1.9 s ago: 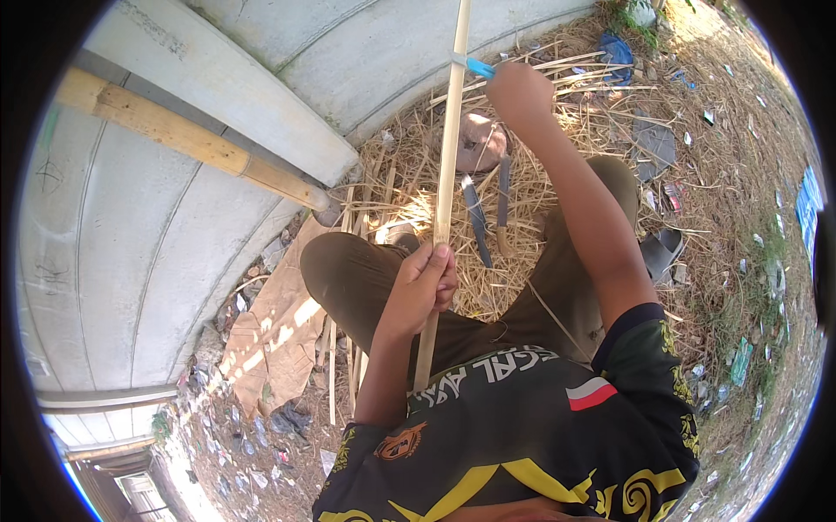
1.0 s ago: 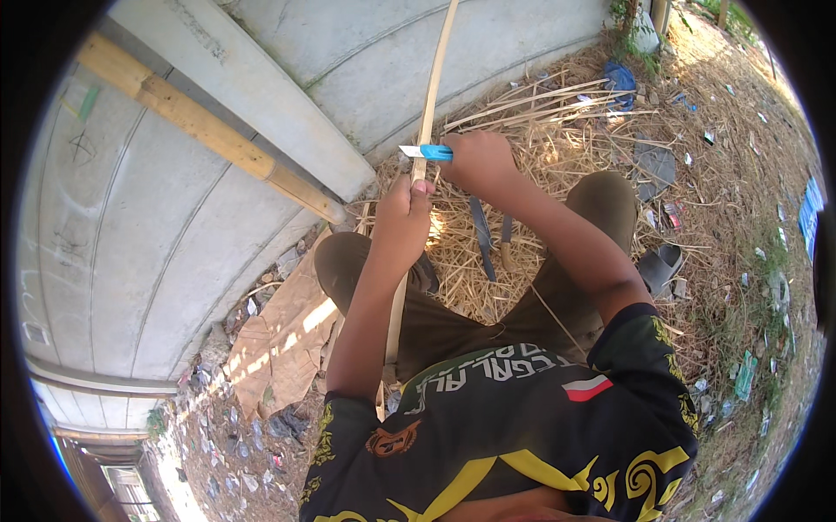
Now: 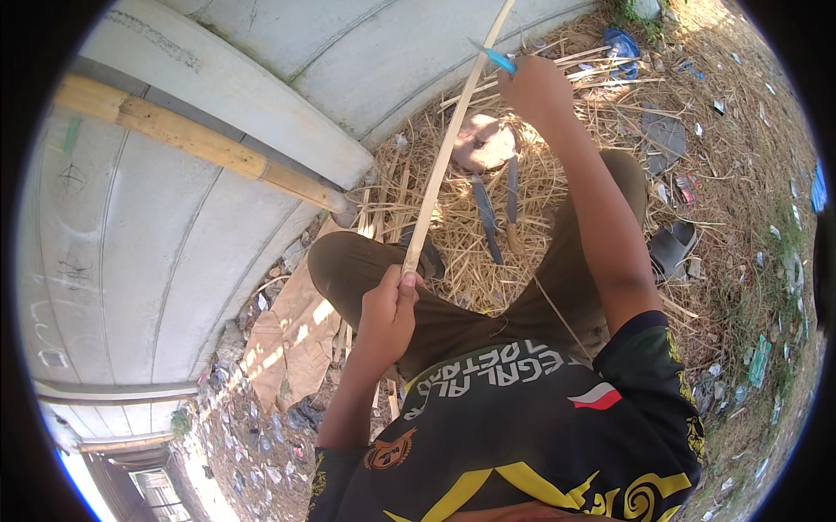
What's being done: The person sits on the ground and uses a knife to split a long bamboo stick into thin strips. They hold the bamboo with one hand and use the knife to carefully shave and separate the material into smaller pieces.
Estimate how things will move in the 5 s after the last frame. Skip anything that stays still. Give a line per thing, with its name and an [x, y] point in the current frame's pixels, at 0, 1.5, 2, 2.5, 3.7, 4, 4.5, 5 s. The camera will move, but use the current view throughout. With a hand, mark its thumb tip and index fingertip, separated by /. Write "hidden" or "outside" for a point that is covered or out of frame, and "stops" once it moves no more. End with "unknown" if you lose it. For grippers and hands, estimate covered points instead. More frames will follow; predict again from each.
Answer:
long bamboo strip: [431, 196] [430, 180] [380, 163] [463, 137] [442, 165] [475, 168] [427, 167] [447, 174]
blue utility knife: [500, 60] [463, 86] [407, 158] outside [460, 143] [551, 16] [475, 130] [491, 30]
left hand: [411, 275]/[414, 290] [417, 320]/[427, 338] [396, 286]/[410, 311] [436, 309]/[440, 334] [428, 294]/[432, 316] [435, 329]/[433, 347] [411, 305]/[416, 322] [425, 320]/[422, 336]
right hand: [509, 75]/[515, 82] [466, 91]/[472, 90] [419, 137]/[422, 134] [517, 16]/[519, 23] [486, 135]/[491, 137] [560, 46]/[563, 50] [494, 136]/[501, 134] [519, 52]/[522, 55]

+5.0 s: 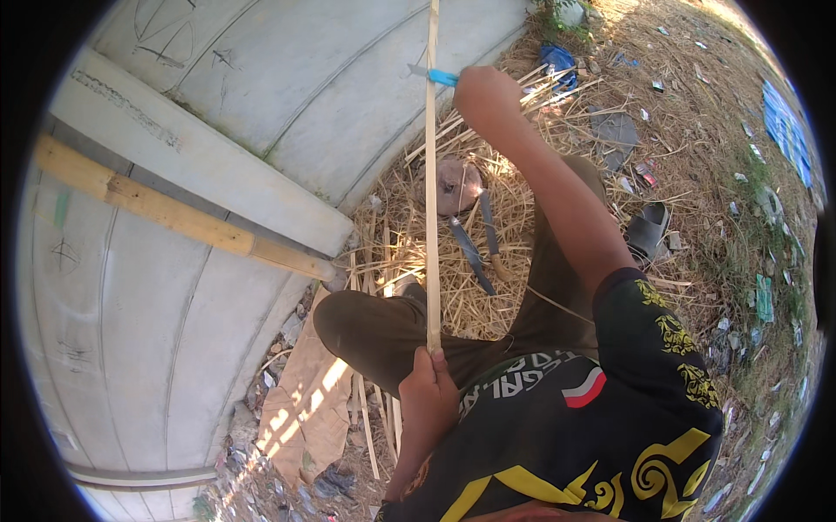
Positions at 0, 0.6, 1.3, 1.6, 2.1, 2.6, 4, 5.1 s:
long bamboo strip: [431, 215] [435, 236] [440, 225] [465, 221] [493, 207] [481, 205] [435, 211] [457, 190]
blue utility knife: [443, 78] [448, 210] [457, 130] [500, 51] [528, 43] [514, 53] [468, 228] [469, 5]
left hand: [439, 351]/[438, 368] [437, 345]/[443, 361] [443, 355]/[446, 368] [454, 354]/[453, 369] [468, 363]/[472, 388] [467, 361]/[471, 385] [443, 284]/[456, 314] [444, 325]/[454, 352]
right hand: [470, 92]/[473, 95] [469, 205]/[474, 204] [485, 128]/[488, 131] [518, 69]/[521, 72] [530, 57]/[536, 62] [525, 64]/[527, 69] [468, 206]/[474, 201] [467, 23]/[475, 35]

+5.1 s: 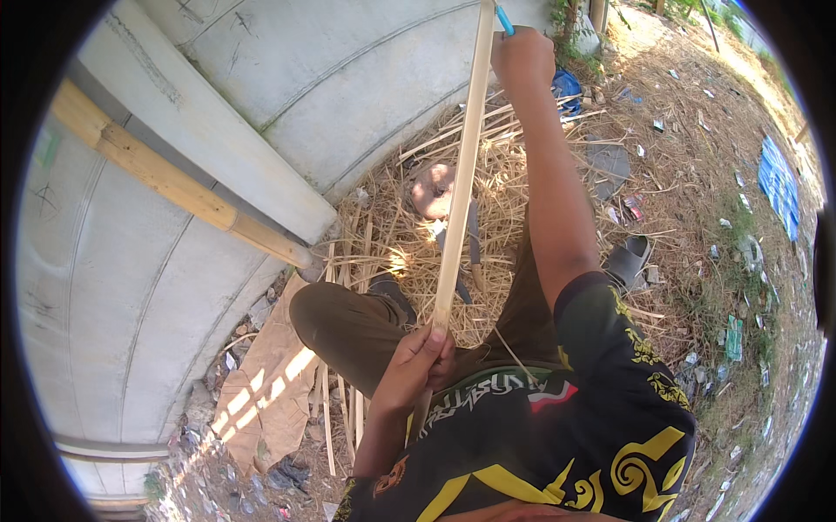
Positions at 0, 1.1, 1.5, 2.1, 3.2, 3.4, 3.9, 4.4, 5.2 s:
long bamboo strip: [462, 196] [399, 236] [400, 237] [421, 256] [381, 226] [417, 222] [395, 252] [393, 255] [397, 241]
blue utility knife: [504, 21] [434, 124] [420, 182] [476, 104] [389, 172] [432, 106] [412, 146] [418, 141] [432, 130]
left hand: [433, 326]/[439, 354] [401, 303]/[397, 312] [410, 282]/[404, 288] [406, 376]/[403, 390] [388, 245]/[397, 268] [423, 278]/[426, 304] [396, 364]/[405, 385] [394, 382]/[402, 401] [397, 401]/[405, 418]
right hand: [498, 37]/[502, 51] [456, 126]/[461, 130] [444, 184]/[448, 179] [487, 115]/[490, 117] [412, 167]/[414, 169] [449, 123]/[450, 126] [435, 154]/[436, 154] [442, 148]/[443, 151] [445, 137]/[451, 141]

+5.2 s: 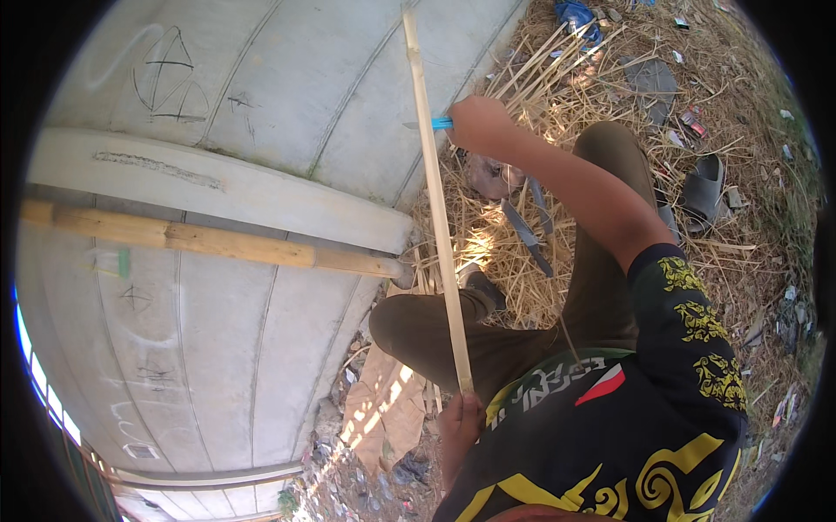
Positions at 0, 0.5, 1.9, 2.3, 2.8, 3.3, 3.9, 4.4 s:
long bamboo strip: [443, 241] [452, 237] [420, 252] [420, 211] [434, 210] [476, 213] [410, 254] [465, 241]
blue utility knife: [441, 123] [442, 108] [423, 171] [428, 134] [436, 103] [478, 39] [418, 224] [450, 109]
left hand: [468, 393]/[480, 409] [470, 380]/[482, 396] [435, 300]/[451, 312] [427, 232]/[445, 255] [444, 261]/[457, 286] [471, 380]/[482, 397] [416, 266]/[429, 284] [480, 292]/[480, 306]
right hand: [455, 125]/[465, 125] [453, 112]/[465, 118] [430, 180]/[444, 176] [439, 138]/[445, 136] [451, 102]/[456, 101] [484, 55]/[492, 62] [438, 215]/[444, 213] [475, 115]/[477, 114]

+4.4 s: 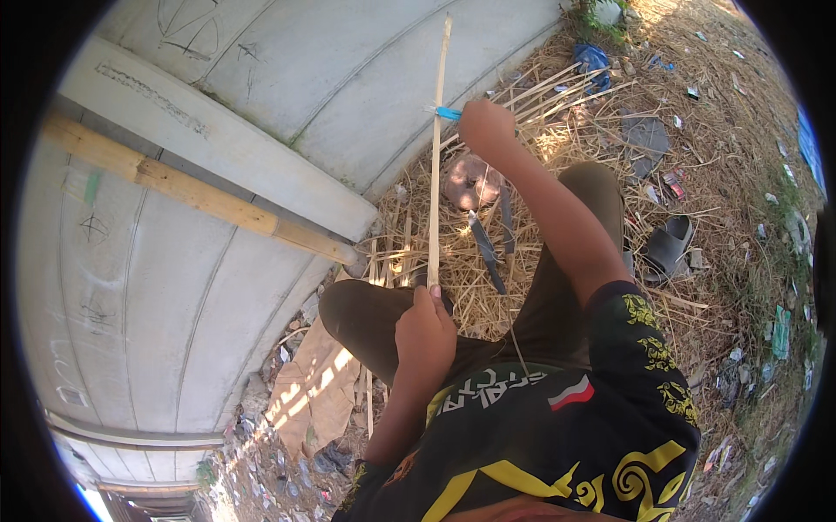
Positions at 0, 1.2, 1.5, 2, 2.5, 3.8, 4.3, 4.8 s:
long bamboo strip: [434, 241] [390, 265] [423, 273] [409, 280] [393, 260] [257, 183] [275, 185] [260, 193]
blue utility knife: [448, 114] [400, 192] [457, 126] [436, 143] [389, 187] [359, 192] [362, 216] [385, 175]
left hand: [438, 292]/[435, 306] [401, 313]/[399, 322] [418, 363]/[413, 372] [407, 393]/[413, 408] [403, 326]/[412, 347] [274, 184]/[294, 183] [319, 192]/[335, 187] [154, 240]/[180, 232]
right hand: [471, 125]/[473, 124] [429, 190]/[432, 190] [474, 134]/[477, 137] [450, 162]/[460, 159] [424, 184]/[429, 187] [390, 200]/[412, 197] [393, 225]/[408, 219] [408, 185]/[416, 182]

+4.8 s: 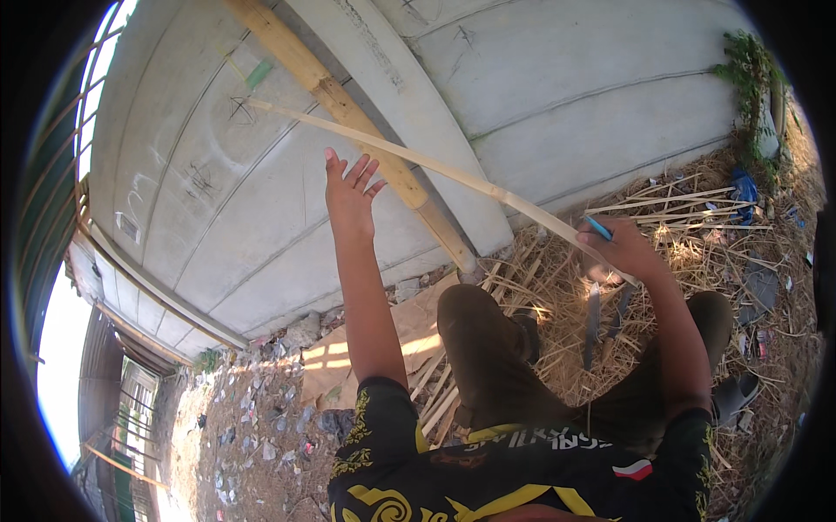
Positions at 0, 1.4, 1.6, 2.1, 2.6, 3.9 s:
long bamboo strip: [451, 172] [428, 251] [335, 298] [296, 229] [472, 231] [510, 171]
blue utility knife: [600, 228] [596, 350] [592, 348] [609, 358] [627, 369] [627, 369]
wooden-handled machete: [618, 316] [618, 316] [618, 316] [618, 316] [614, 299] [614, 265]
left hand: [330, 153]/[351, 160] [390, 171]/[397, 153] [372, 183]/[376, 160] [311, 209]/[322, 219] [514, 223]/[524, 233] [539, 188]/[557, 170]
right hand: [583, 238]/[587, 238] [599, 344]/[606, 340] [597, 342]/[602, 341] [616, 333]/[621, 334] [599, 362]/[615, 350] [628, 315]/[627, 322]

